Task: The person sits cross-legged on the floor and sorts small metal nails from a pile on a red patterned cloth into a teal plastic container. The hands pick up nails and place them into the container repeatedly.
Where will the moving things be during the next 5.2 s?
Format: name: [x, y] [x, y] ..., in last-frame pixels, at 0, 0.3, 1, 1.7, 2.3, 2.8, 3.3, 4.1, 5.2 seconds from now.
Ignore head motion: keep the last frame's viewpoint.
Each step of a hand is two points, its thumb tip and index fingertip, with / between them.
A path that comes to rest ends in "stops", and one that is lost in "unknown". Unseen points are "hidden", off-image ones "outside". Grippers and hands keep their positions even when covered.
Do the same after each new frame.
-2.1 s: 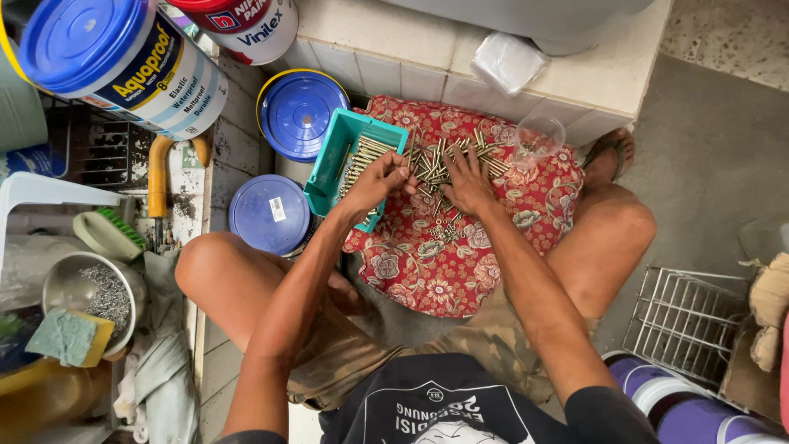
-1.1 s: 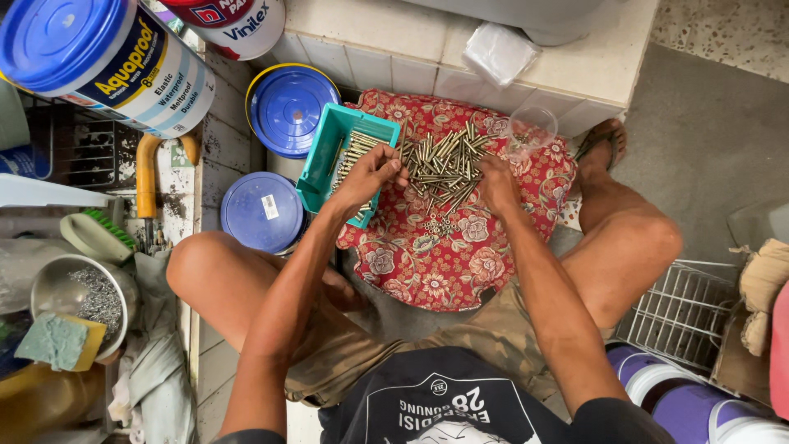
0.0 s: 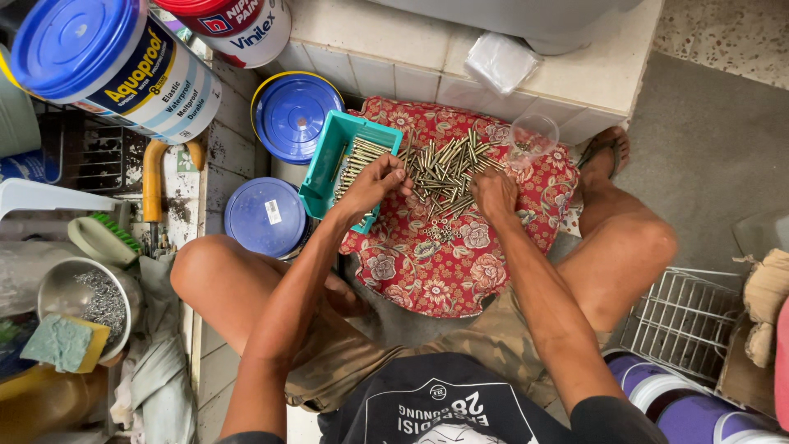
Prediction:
left hand: [403, 171]/[406, 171] [409, 176]/[412, 175] [412, 179]/[415, 178] [412, 183]/[416, 185] [410, 182]/[415, 185] [409, 180]/[411, 185] [413, 183]/[414, 186] [426, 186]/[425, 188] [416, 181]/[422, 177]
right hand: [474, 189]/[474, 188] [472, 193]/[475, 192] [457, 153]/[459, 139] [453, 161]/[456, 146] [458, 150]/[458, 137] [458, 156]/[456, 147] [451, 162]/[452, 146] [446, 171]/[448, 165] [460, 177]/[457, 171]

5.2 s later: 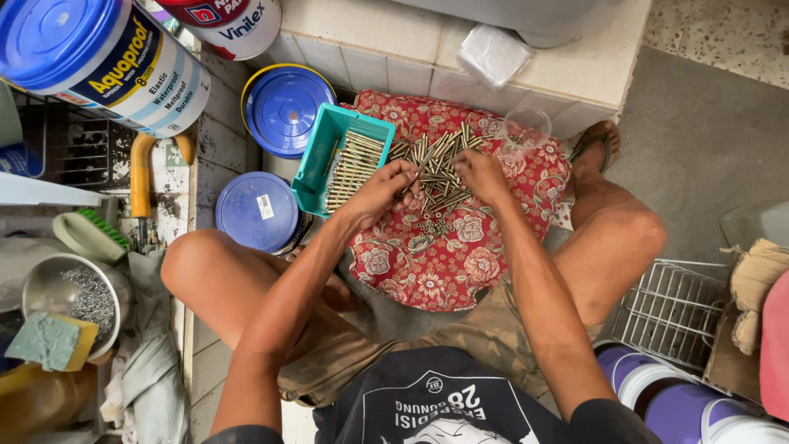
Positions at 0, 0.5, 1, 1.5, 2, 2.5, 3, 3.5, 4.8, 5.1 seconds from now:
brass-coloured metal bolt: hidden hidden hidden hidden hidden [416, 139] [414, 145] [404, 153] [395, 163] [404, 167]
left hand: [411, 176]/[417, 171] [409, 168]/[412, 169] [405, 164]/[408, 164] [396, 164]/[403, 160] [393, 160]/[399, 159] [401, 167]/[404, 164] [398, 167]/[401, 165] [397, 162]/[400, 160] [395, 158]/[396, 156] [404, 167]/[404, 161]
right hand: [455, 172]/[452, 166] [433, 203]/[436, 197] [426, 185]/[425, 177] [422, 171]/[417, 166] [422, 177]/[418, 168] [427, 129]/[429, 117] [425, 133]/[429, 119] [412, 146]/[415, 132] [451, 215]/[448, 208] [455, 220]/[449, 213]

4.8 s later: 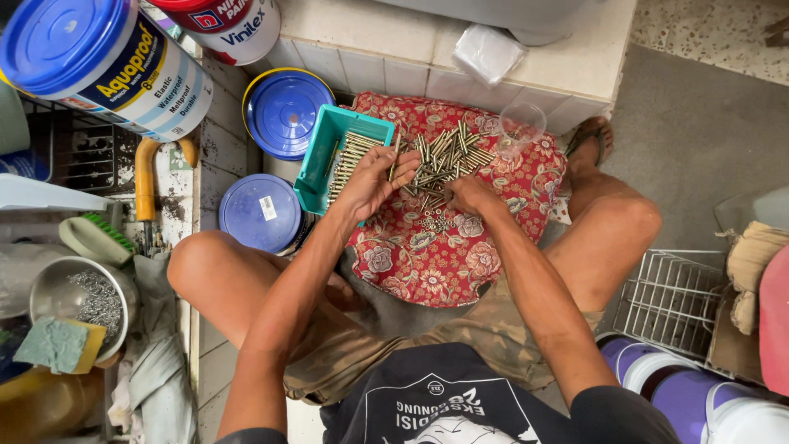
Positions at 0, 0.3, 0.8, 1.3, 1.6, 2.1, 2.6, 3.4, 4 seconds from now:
brass-coloured metal bolt: [394, 158] [403, 163] [404, 169] [411, 171] [412, 172] [420, 173] stops
left hand: [395, 153]/[395, 152] [404, 162]/[403, 157] [406, 168]/[411, 159] [410, 168]/[410, 171] [410, 170]/[411, 174] [418, 178]/[418, 182] [417, 178]/[418, 181] [420, 173]/[422, 171] [419, 173]/[422, 172]
right hand: [450, 211]/[447, 204] [454, 215]/[448, 209] [442, 213]/[444, 210] [439, 216]/[446, 213] [437, 188]/[437, 189] [434, 166]/[433, 167] [431, 172]/[427, 162] [435, 166]/[431, 154] [448, 217]/[447, 209]

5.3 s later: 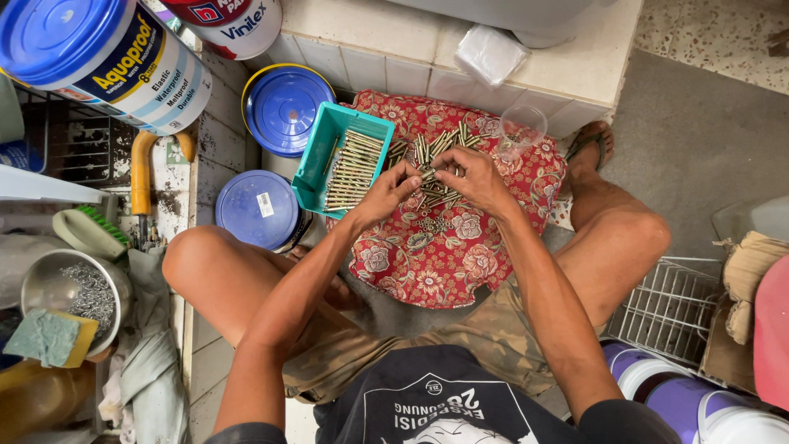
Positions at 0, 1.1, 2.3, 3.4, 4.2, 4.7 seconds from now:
left hand: [420, 179]/[423, 180] [421, 181]/[421, 184] [421, 185]/[422, 188] [412, 179]/[418, 181] [360, 145]/[365, 145] [355, 144]/[357, 141]

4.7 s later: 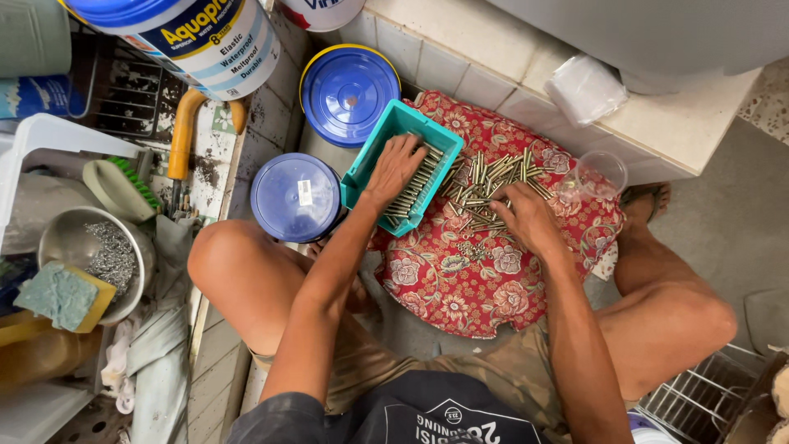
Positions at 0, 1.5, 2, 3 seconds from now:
left hand: [420, 155]/[423, 154] [456, 215]/[467, 202] [489, 207]/[493, 200] [504, 189]/[502, 183]
right hand: [493, 209]/[494, 202] [511, 222]/[512, 209] [539, 200]/[529, 185] [520, 203]/[517, 197]

